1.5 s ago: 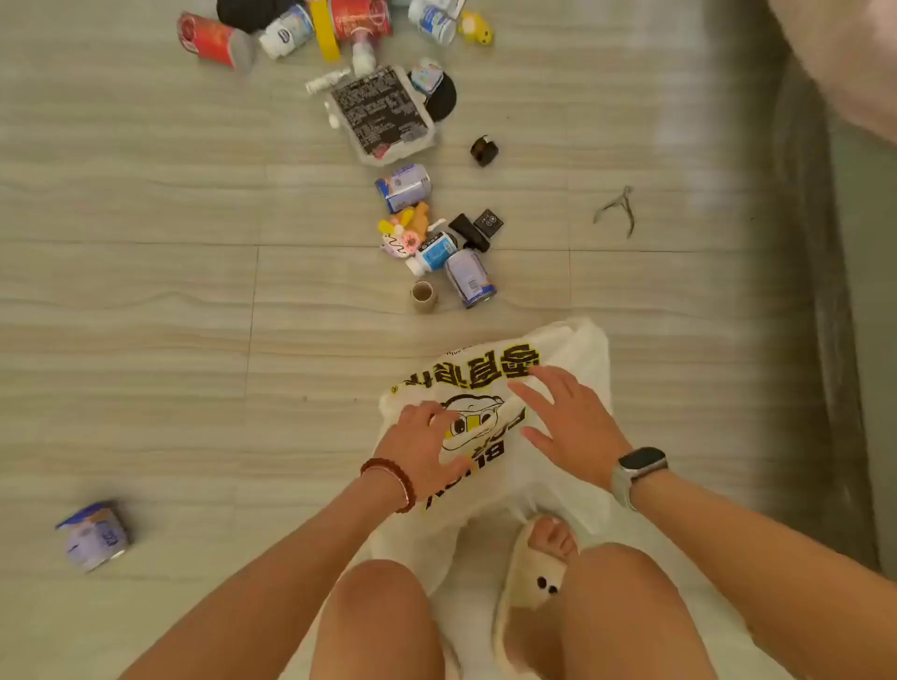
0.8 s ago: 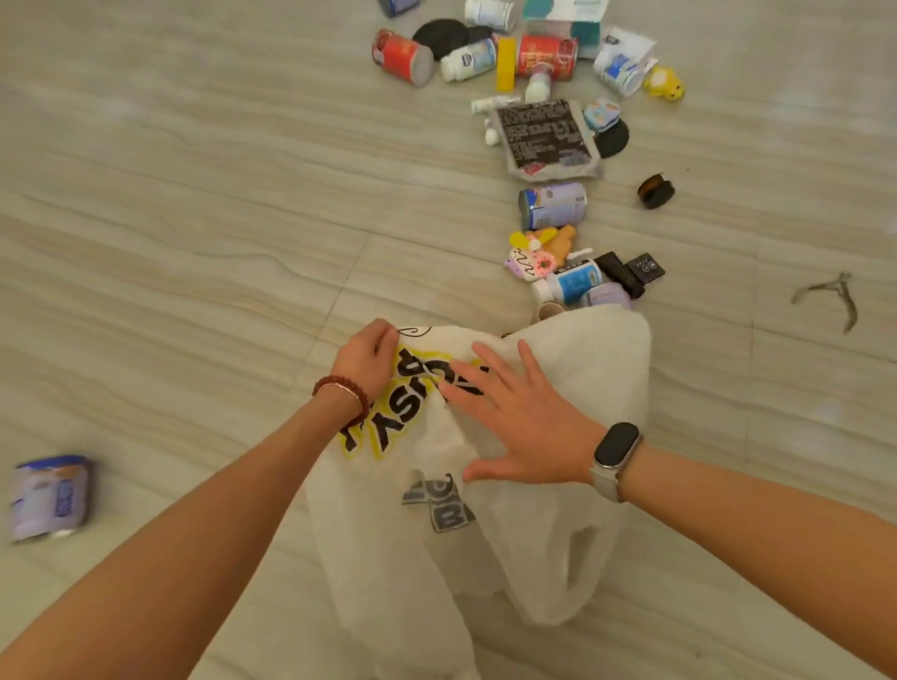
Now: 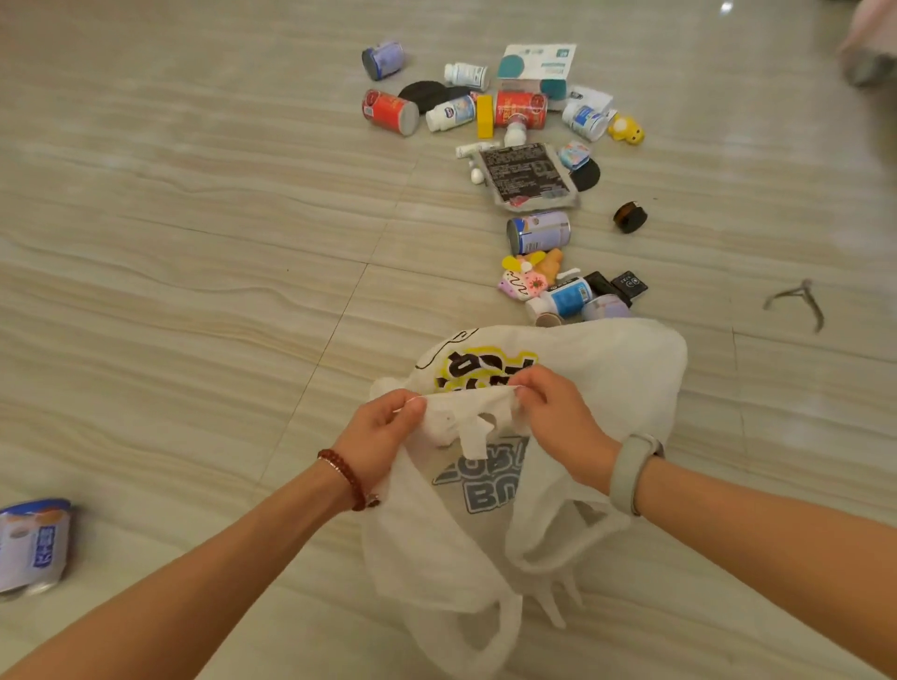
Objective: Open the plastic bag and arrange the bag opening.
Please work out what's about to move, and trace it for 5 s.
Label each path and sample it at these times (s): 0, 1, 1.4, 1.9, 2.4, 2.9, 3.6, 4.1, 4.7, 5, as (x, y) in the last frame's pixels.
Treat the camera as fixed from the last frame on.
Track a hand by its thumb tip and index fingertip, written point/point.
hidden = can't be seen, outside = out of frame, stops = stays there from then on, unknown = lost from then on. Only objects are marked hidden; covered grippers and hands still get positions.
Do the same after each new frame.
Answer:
white printed plastic bag: (505, 456) (435, 468) (443, 505) (434, 516) (425, 498) (404, 519) (438, 513) (437, 498) (412, 534) (407, 515)
left hand: (421, 400)/(431, 419) (406, 404)/(401, 360) (416, 403)/(406, 398) (398, 392)/(387, 427) (384, 371)/(405, 414) (440, 434)/(433, 388) (333, 361)/(348, 404) (346, 364)/(356, 366) (363, 385)/(337, 436) (317, 363)/(305, 418)
right hand: (520, 383)/(504, 386) (554, 383)/(529, 375) (550, 391)/(509, 353) (556, 427)/(571, 446) (485, 421)/(478, 367) (501, 379)/(496, 387) (518, 519)/(480, 483) (511, 417)/(487, 374) (529, 371)/(520, 394) (500, 347)/(481, 356)

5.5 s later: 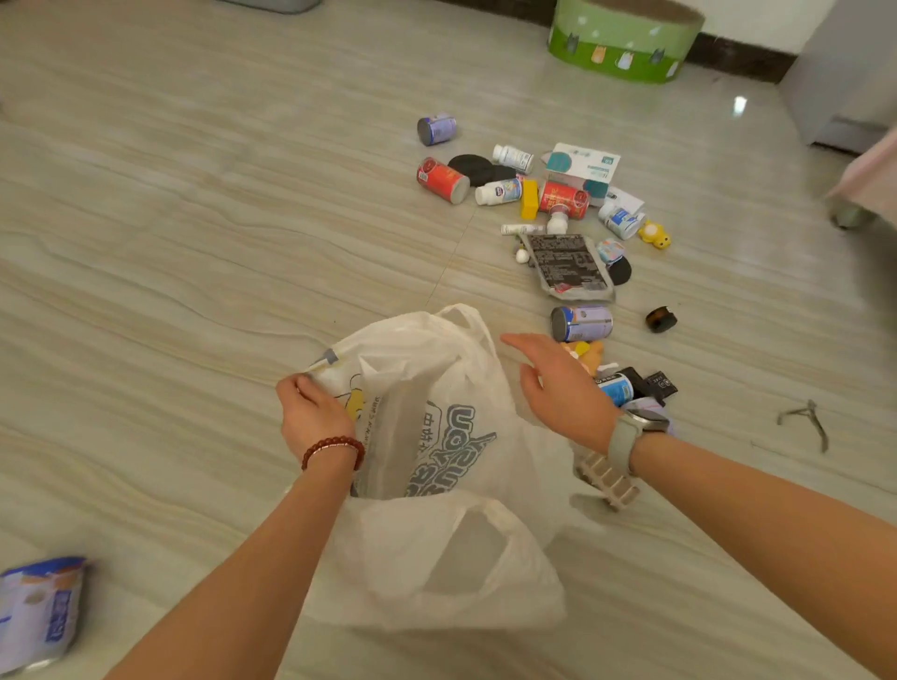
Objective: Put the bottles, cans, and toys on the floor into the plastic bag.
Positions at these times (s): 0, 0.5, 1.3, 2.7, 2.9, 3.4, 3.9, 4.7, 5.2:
white printed plastic bag: (435, 477) (449, 458) (442, 451) (435, 436) (419, 448) (465, 404) (445, 411) stops
ice-cream shaped toy fan: (586, 355) (586, 355) (586, 355) (586, 355) (586, 355) (586, 355) (586, 355) (609, 326) (441, 339)
white bottle with blue and black label: (611, 391) (611, 391) (611, 391) (611, 391) (611, 391) (610, 402) (610, 413) (657, 384) (489, 346)
left hand: (297, 378)/(305, 378) (390, 358)/(379, 351) (460, 338)/(424, 302) (418, 304)/(421, 312) (417, 315)/(423, 330) (419, 286)/(419, 294) (576, 339)/(571, 319) (619, 345)/(605, 312) (446, 365)/(440, 331)
right hand: (525, 362)/(501, 332) (600, 425)/(591, 402) (560, 367)/(543, 352) (503, 363)/(494, 341) (525, 384)/(536, 370) (578, 325)/(578, 340) (607, 421)/(607, 387) (646, 384)/(664, 362) (493, 344)/(497, 318)

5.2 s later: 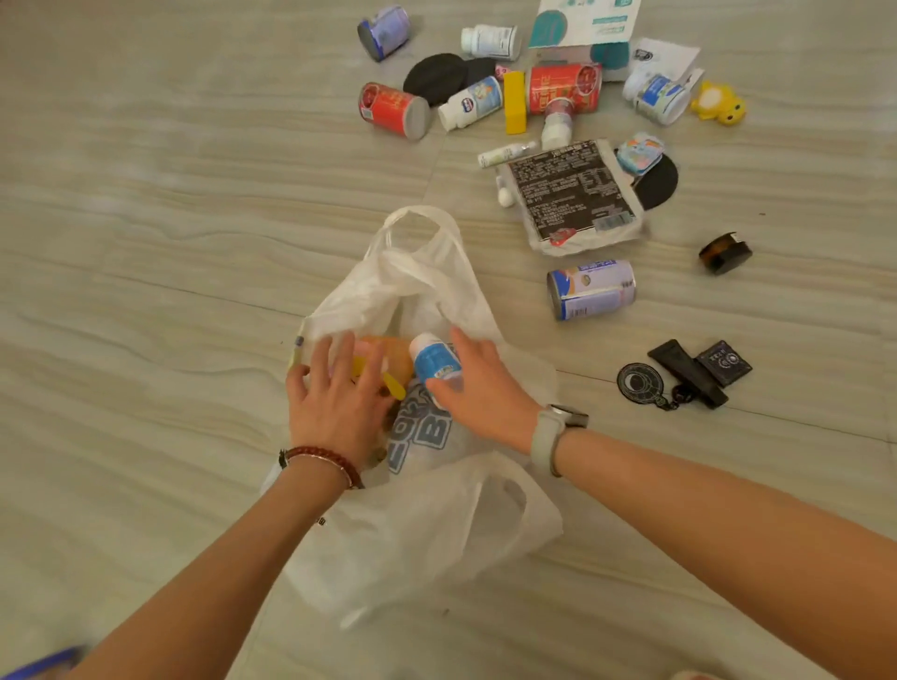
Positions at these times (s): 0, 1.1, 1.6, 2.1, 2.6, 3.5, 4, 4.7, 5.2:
white printed plastic bag: (413, 435) (409, 427) (428, 408) stops
lavender can: (591, 289) (591, 289) (627, 340) (602, 342) (780, 332) (775, 360) (602, 294) (419, 397) (419, 410)
ice-cream shaped toy fan: (378, 365) (405, 351) stops
white bottle with blue and black label: (437, 367) (469, 337) stops
black keychain with round and square tags: (673, 386) (673, 386) (673, 386) (673, 386) (697, 376) (686, 377) (438, 271) hidden hidden
black squeeze tube: (687, 373) (687, 373) (687, 373) (687, 373) (687, 373) (687, 373) (687, 373) (687, 373) (624, 365)
left hand: (385, 402)/(371, 358) (430, 420)/(412, 376) (448, 363)/(445, 335) (605, 348)/(605, 314) (659, 404)/(653, 341) (644, 343)/(657, 342) (359, 247)/(387, 231) (374, 404)/(382, 398) (489, 367)/(497, 352)
right hand: (430, 375)/(443, 327) (476, 392)/(483, 394) (572, 327)/(565, 333) (605, 353)/(622, 304) (809, 316)/(836, 323) (811, 350)/(833, 353) (624, 283)/(647, 277) (422, 411)/(434, 379) (618, 364)/(633, 325)

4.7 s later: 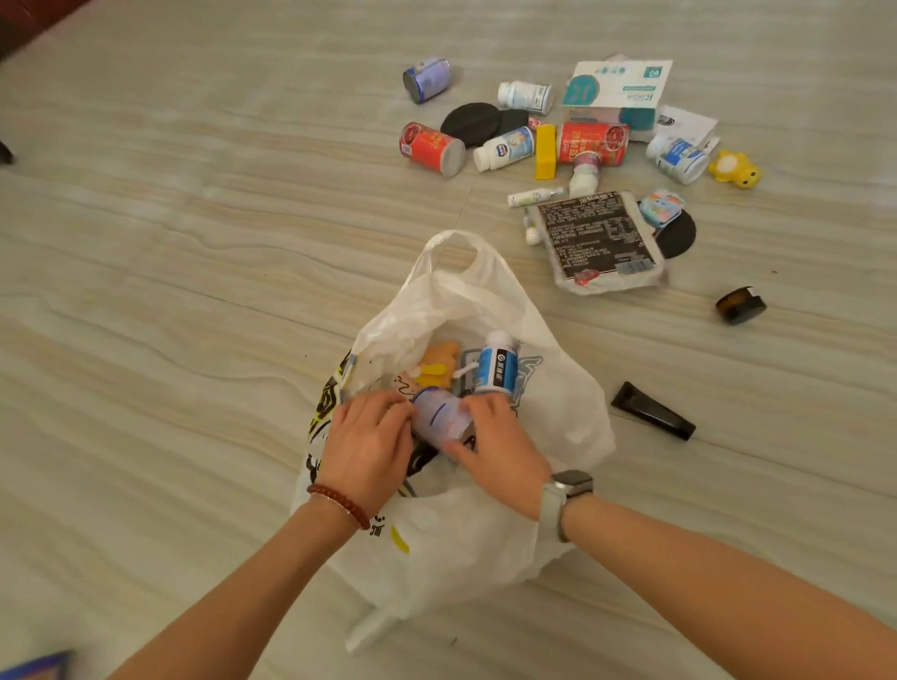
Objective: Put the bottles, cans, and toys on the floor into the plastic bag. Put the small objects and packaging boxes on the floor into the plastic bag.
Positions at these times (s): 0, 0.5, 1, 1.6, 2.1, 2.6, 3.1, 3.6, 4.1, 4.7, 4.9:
black squeeze tube: (653, 411) (644, 404) (777, 407) (746, 418) (724, 402) (461, 381) (462, 410) stops
small dark brown jar: (740, 304) (740, 304) (740, 304) (732, 308) (552, 355) (392, 413) (383, 396) stops
metal cuticle nippers: outside outside outside outside outside outside outside outside (703, 340) (744, 330) (768, 347)
black and silver food packet: (598, 241) (598, 241) (598, 241) (598, 241) (598, 241) (598, 241) (598, 241) (598, 241) (598, 241) (631, 309) (630, 365)
left hand: (405, 421)/(411, 416) (520, 394)/(527, 380) (718, 356)/(724, 315) (755, 306)/(741, 288) (575, 356)/(576, 315) (395, 434)/(391, 409) (615, 392)/(615, 367) (759, 440)/(743, 373) (608, 306)/(607, 253) (619, 377)/(623, 376) (660, 410)/(647, 401)
right hand: (449, 433)/(461, 402) (639, 402)/(653, 366) (784, 419)/(802, 398) (768, 437)/(789, 409) (743, 412)/(751, 390) (474, 382)/(473, 348) (797, 396)/(812, 373) outside (698, 365)/(713, 344) (734, 339)/(747, 331) (755, 342)/(770, 338)

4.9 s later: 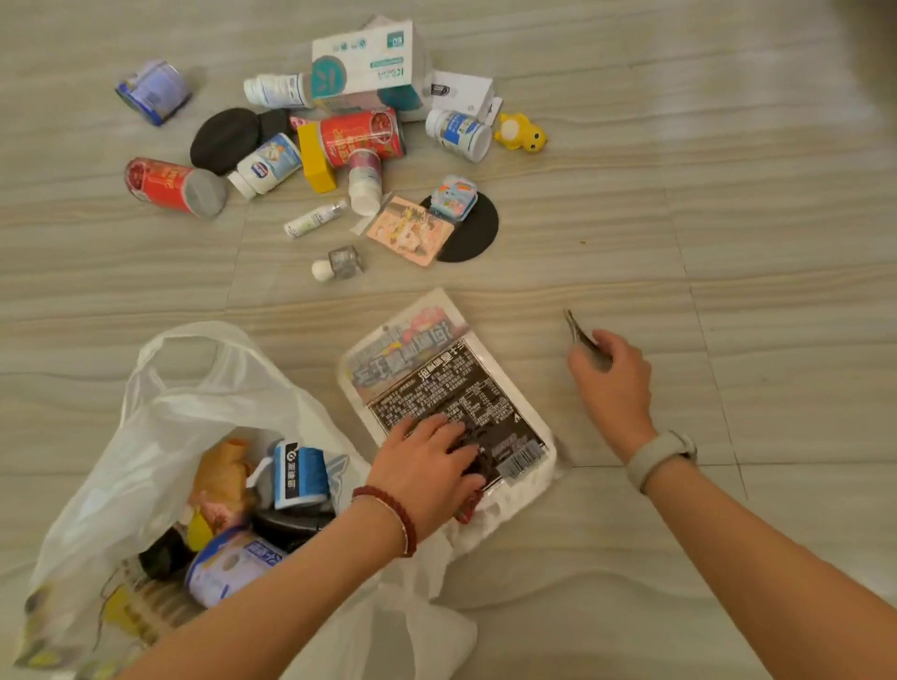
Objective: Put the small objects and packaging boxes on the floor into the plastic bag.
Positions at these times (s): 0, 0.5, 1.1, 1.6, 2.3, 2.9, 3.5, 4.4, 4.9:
white printed plastic bag: (231, 519) (231, 519) (231, 519) (231, 519) (231, 519) (231, 519) (270, 592) (278, 571) (265, 580)
metal cuticle nippers: (586, 341) (555, 364) (557, 365) (589, 338) (221, 416) hidden hidden hidden hidden
black and silver food packet: (451, 409) (467, 449) (480, 462) (502, 452) (209, 627) (206, 608) stops
left hand: (487, 463)/(481, 443) (471, 417)/(420, 326) (456, 410)/(409, 378) (486, 398)/(461, 373) (174, 566)/(155, 491) (144, 620)/(59, 570) (84, 610)/(47, 662) outside outside
right hand: (570, 342)/(589, 325) (547, 389)/(573, 357) (552, 389)/(574, 357) (578, 354)/(585, 333) (207, 456)/(218, 385) (252, 665)/(259, 579) (373, 489)/(382, 536) (348, 481)/(370, 473) (351, 468)/(366, 456)

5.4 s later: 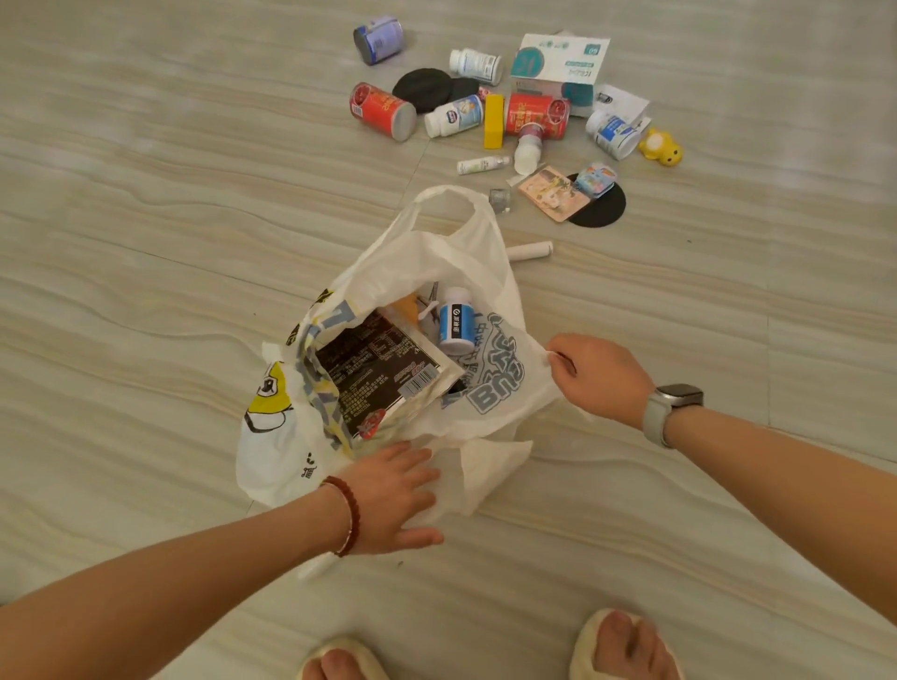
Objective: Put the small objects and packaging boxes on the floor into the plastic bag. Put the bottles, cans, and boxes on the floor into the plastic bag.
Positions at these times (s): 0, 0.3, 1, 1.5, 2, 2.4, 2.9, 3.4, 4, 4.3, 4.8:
white cylindrical stick: (530, 251) (530, 251) (530, 251) (530, 251) (530, 251) (530, 251) (530, 251) (533, 229) (465, 346) (503, 343) (505, 341)
small colorful blue case: (596, 179) (596, 179) (596, 179) (596, 179) (596, 179) (596, 179) (591, 184) (586, 207) (468, 296) (440, 313) hidden
left hand: (442, 536)/(409, 517) (455, 402)/(455, 380) (410, 155)/(402, 145) unknown
right hand: (553, 351)/(553, 357) (500, 343)/(491, 302) (736, 181)/(689, 176) unknown

